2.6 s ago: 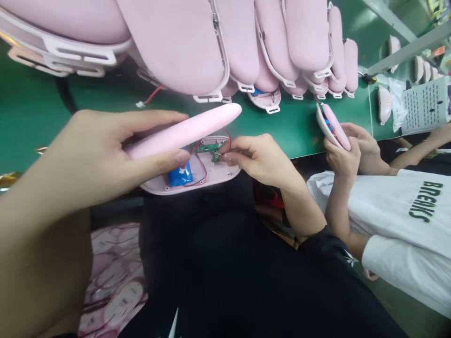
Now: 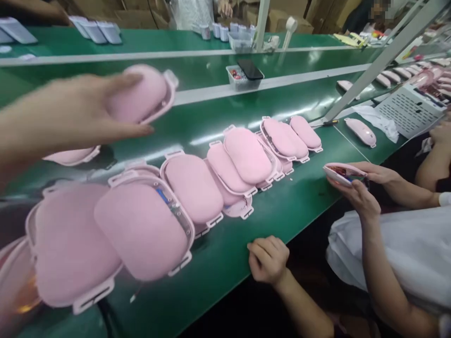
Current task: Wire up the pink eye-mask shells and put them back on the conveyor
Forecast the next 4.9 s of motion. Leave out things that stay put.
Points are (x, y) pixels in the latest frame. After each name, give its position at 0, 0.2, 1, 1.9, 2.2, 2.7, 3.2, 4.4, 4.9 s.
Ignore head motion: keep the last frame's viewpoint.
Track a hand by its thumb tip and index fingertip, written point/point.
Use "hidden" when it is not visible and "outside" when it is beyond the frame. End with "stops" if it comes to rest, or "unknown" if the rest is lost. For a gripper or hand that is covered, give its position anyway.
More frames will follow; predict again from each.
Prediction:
pink eye-mask shell: hidden (225, 305) (189, 305) (183, 309) (185, 307) (184, 308) (187, 304) stops
right hand: (253, 251)/(246, 251) (280, 269)/(266, 252) (225, 294)/(221, 286) (204, 294)/(204, 294) (222, 284)/(216, 291) (217, 285)/(214, 288) (221, 273)/(215, 276) (222, 271)/(218, 278) (220, 269)/(222, 278)

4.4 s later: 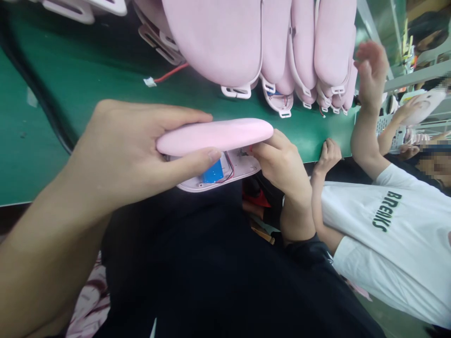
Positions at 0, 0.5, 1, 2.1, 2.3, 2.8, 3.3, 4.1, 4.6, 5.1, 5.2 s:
pink eye-mask shell: (216, 150) (212, 150) (203, 149) (220, 147) (218, 147) (218, 148) (234, 142) (249, 142) stops
left hand: (219, 145)/(214, 125) (221, 146)/(215, 126) (206, 135)/(209, 118) (229, 139)/(213, 103) (230, 140)/(215, 112) (226, 149)/(217, 118) (230, 148)/(226, 121) (231, 146)/(229, 117) (236, 145)/(232, 119) (238, 145)/(231, 121) (237, 146)/(231, 122)
right hand: (253, 147)/(240, 154) (245, 147)/(245, 155) (249, 139)/(245, 142) (268, 138)/(263, 136) (244, 154)/(249, 154) (240, 146)/(237, 151) (253, 149)/(249, 149) (264, 151)/(259, 150) (246, 155)/(243, 142) (264, 150)/(255, 153) (264, 155)/(254, 153)

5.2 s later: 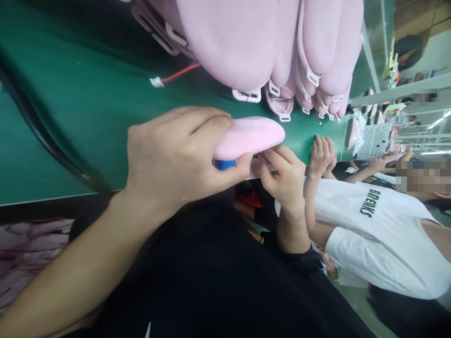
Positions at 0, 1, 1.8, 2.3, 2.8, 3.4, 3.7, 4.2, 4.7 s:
pink eye-mask shell: (247, 143) (356, 153) stops
pink eye-mask shell: hidden hidden (306, 77) (252, 167) (254, 176) (211, 154) (206, 152) stops
left hand: (239, 150)/(234, 125) (339, 146)/(363, 119) unknown
right hand: (263, 159)/(253, 156) (220, 195)/(224, 184) (350, 160)/(350, 149) (275, 158)/(269, 143) (271, 173)/(261, 168) (246, 151)/(231, 151) (243, 152)/(229, 151) (245, 151)/(236, 155) (241, 148)/(232, 150)

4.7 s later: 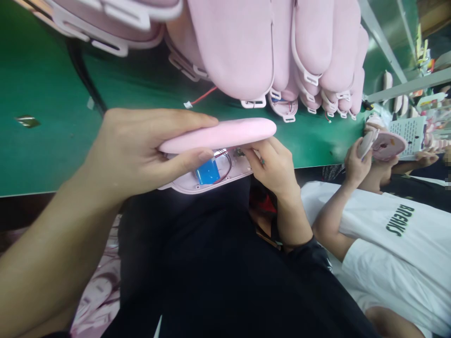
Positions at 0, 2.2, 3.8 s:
pink eye-mask shell: (217, 151) (370, 135) (370, 135)
pink eye-mask shell: hidden (232, 144) (170, 111)
right hand: (246, 147)/(239, 149) (204, 150)/(203, 160) (237, 145)/(240, 146)

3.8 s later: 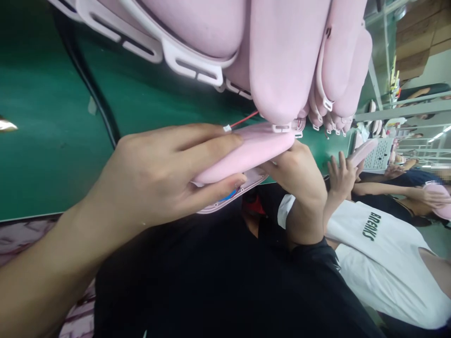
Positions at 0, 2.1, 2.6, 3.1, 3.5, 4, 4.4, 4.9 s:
pink eye-mask shell: (243, 161) (397, 181) stops
pink eye-mask shell: hidden hidden (276, 211) (275, 175) (268, 172) (250, 162) (247, 164) (245, 170)

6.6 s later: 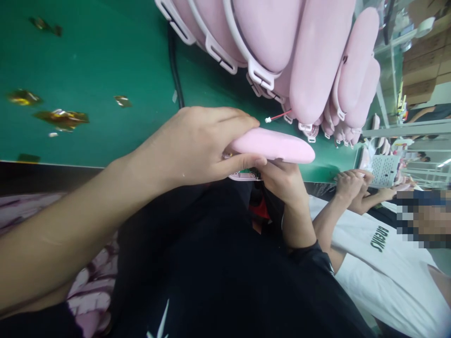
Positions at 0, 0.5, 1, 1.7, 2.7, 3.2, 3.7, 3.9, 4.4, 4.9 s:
pink eye-mask shell: (271, 150) (276, 156) (273, 159) (272, 157) (271, 147) (271, 149) (285, 156) (273, 154) (269, 147) (270, 148)
left hand: (263, 161)/(259, 132) (266, 169)/(267, 134) (265, 168)/(265, 137) (254, 166)/(265, 143) (269, 136)/(260, 127) (282, 124)/(252, 126) (276, 130)/(265, 122) (270, 136)/(265, 126) (259, 132)/(271, 127) (256, 135)/(271, 126)
right hand: (258, 163)/(241, 161) (255, 166)/(246, 160) (249, 164)/(248, 158) (249, 163)/(249, 158) (232, 173)/(225, 163) (210, 146)/(196, 138) (225, 150)/(208, 151) (249, 167)/(238, 162) (260, 162)/(249, 161) (255, 163)/(247, 159)

